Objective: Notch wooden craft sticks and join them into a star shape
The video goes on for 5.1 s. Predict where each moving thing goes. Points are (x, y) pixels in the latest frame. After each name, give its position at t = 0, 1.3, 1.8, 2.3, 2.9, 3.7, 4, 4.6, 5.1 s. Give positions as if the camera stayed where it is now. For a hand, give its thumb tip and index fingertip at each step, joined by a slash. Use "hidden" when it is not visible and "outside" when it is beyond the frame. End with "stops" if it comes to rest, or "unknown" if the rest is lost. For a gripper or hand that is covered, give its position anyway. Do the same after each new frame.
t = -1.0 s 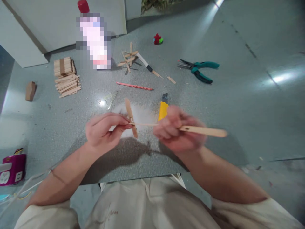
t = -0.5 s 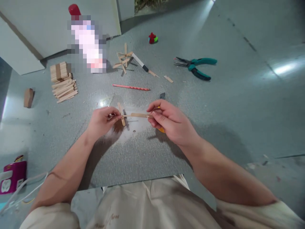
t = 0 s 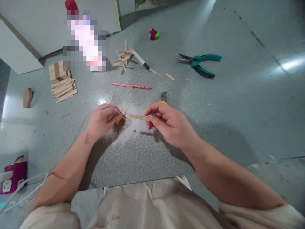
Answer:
yellow utility knife: (163, 105) (183, 116) (179, 120) (169, 119) (167, 119) (170, 126) (170, 125) (170, 127) (168, 128)
crossed craft stick assembly: (122, 116) (128, 110) (124, 115) stops
notched wooden craft stick: (139, 117) (144, 122) (144, 120) stops
left hand: (120, 116)/(120, 116) (140, 121)/(140, 121) (138, 126)/(140, 127) (138, 125)/(145, 126) (139, 125)/(147, 121) (140, 124)/(144, 120) stops
right hand: (149, 118)/(145, 117) (172, 112)/(167, 111) (163, 124)/(166, 120) (160, 128)/(151, 117) (158, 127)/(147, 116) (159, 127)/(152, 121) (160, 127)/(152, 122) (159, 126)/(152, 124) (156, 127)/(152, 126)

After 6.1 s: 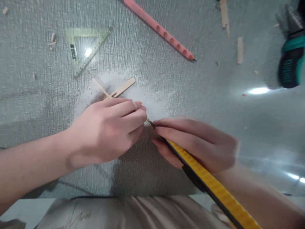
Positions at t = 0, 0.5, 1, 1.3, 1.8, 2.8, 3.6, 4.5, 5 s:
yellow utility knife: (205, 179) (213, 179) (210, 183) (211, 182) (228, 178) (214, 186) (245, 170) (242, 178) (234, 179)
notched wooden craft stick: (149, 121) (150, 124) (149, 124) (150, 124) (150, 124) (148, 123) (146, 141) (150, 121) (150, 122)
left hand: (145, 126)/(143, 124) (142, 122)/(138, 123) (140, 121)/(139, 121) (141, 120)/(139, 121) (140, 120)/(138, 122) (140, 121)/(137, 123) (147, 131)/(144, 124) (138, 145)/(134, 144) (140, 146)/(138, 144)
right hand: (159, 138)/(155, 139) (160, 134)/(156, 134) (157, 135)/(158, 144) (158, 133)/(160, 145) (162, 133)/(156, 137) (158, 133)/(157, 144) (170, 132)/(172, 131) (166, 133)/(165, 135) (164, 134)/(161, 135)

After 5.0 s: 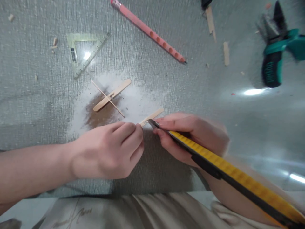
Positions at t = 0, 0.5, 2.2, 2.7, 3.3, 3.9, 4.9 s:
yellow utility knife: (222, 168) (210, 175) (207, 176) (215, 179) (217, 176) (208, 177) (254, 163)
left hand: (138, 142)/(136, 141) (140, 144)/(136, 144) (141, 144)/(137, 144) (140, 140)/(137, 138) (140, 137)/(136, 140) (141, 140)/(141, 135) (141, 139)/(141, 132)
right hand: (160, 131)/(156, 131) (157, 133)/(155, 135) (156, 132)/(155, 141) (157, 132)/(156, 137) (156, 133)/(155, 140) (155, 136)/(158, 142) (174, 128)/(179, 125)

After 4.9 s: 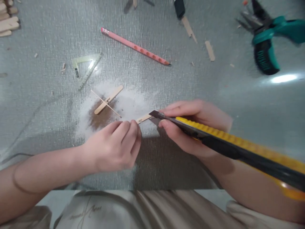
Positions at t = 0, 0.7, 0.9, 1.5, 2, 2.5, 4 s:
yellow utility knife: (224, 145) (203, 153) (197, 156) (208, 147) (232, 137) (171, 131) (165, 122)
notched wooden craft stick: (141, 120) (141, 115) (140, 116) (139, 115) (143, 109) (143, 113) (147, 105)
left hand: (136, 136)/(137, 130) (136, 126)/(136, 123) (135, 126)/(131, 132) (133, 124)/(134, 127) (133, 119)/(138, 114) (127, 117)/(135, 119) (95, 102)/(103, 94)
right hand: (163, 123)/(163, 120) (151, 127)/(145, 126) (147, 128)/(141, 127) (154, 128)/(151, 127) (165, 114)/(169, 113) (148, 117)/(150, 112) (166, 104)/(160, 103)

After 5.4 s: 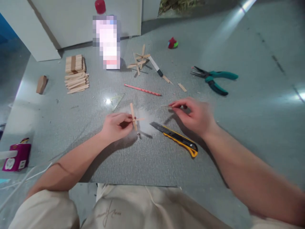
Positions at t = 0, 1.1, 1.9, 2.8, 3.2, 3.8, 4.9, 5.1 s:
crossed craft stick assembly: (134, 119) (144, 137) (141, 131) (140, 133) (141, 135) (142, 137) stops
notched wooden craft stick: (166, 106) (149, 132) (140, 138) (139, 137) (139, 138) (140, 142) stops
left hand: (130, 122)/(131, 125) (140, 138)/(139, 133) (142, 134)/(140, 134) (141, 134)/(140, 134) (140, 135)/(140, 134) (143, 140)/(141, 138) stops
right hand: (173, 109)/(172, 109) (154, 128)/(153, 126) (148, 133)/(147, 132) (148, 133)/(146, 134) (150, 134)/(145, 137) (149, 139)/(145, 142) (146, 138)/(147, 137) (146, 139)/(147, 137)

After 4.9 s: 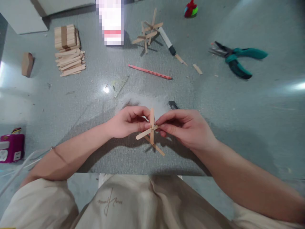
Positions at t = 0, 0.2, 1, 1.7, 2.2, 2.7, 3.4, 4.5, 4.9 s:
crossed craft stick assembly: (152, 125) (152, 125) (152, 125) (152, 125) (153, 125) (153, 125) (153, 125) (143, 107) (137, 102)
notched wooden craft stick: (149, 131) (149, 132) (149, 130) (149, 129) (148, 129) (149, 130) (150, 130) (159, 118) (161, 117)
left hand: (153, 128)/(151, 126) (153, 128)/(152, 127) (154, 127)/(154, 125) (153, 126)/(152, 125) (153, 125)/(153, 124) (153, 126)/(153, 125) (152, 128)/(153, 123) (144, 109)/(142, 104) (138, 102)/(132, 85)
right hand: (156, 127)/(157, 126) (156, 128)/(156, 126) (157, 126)/(157, 125) (158, 127)/(157, 126) (158, 127)/(157, 126) (157, 127)/(158, 126) (158, 126)/(158, 125) (170, 117)/(168, 118) (157, 151)/(163, 148)

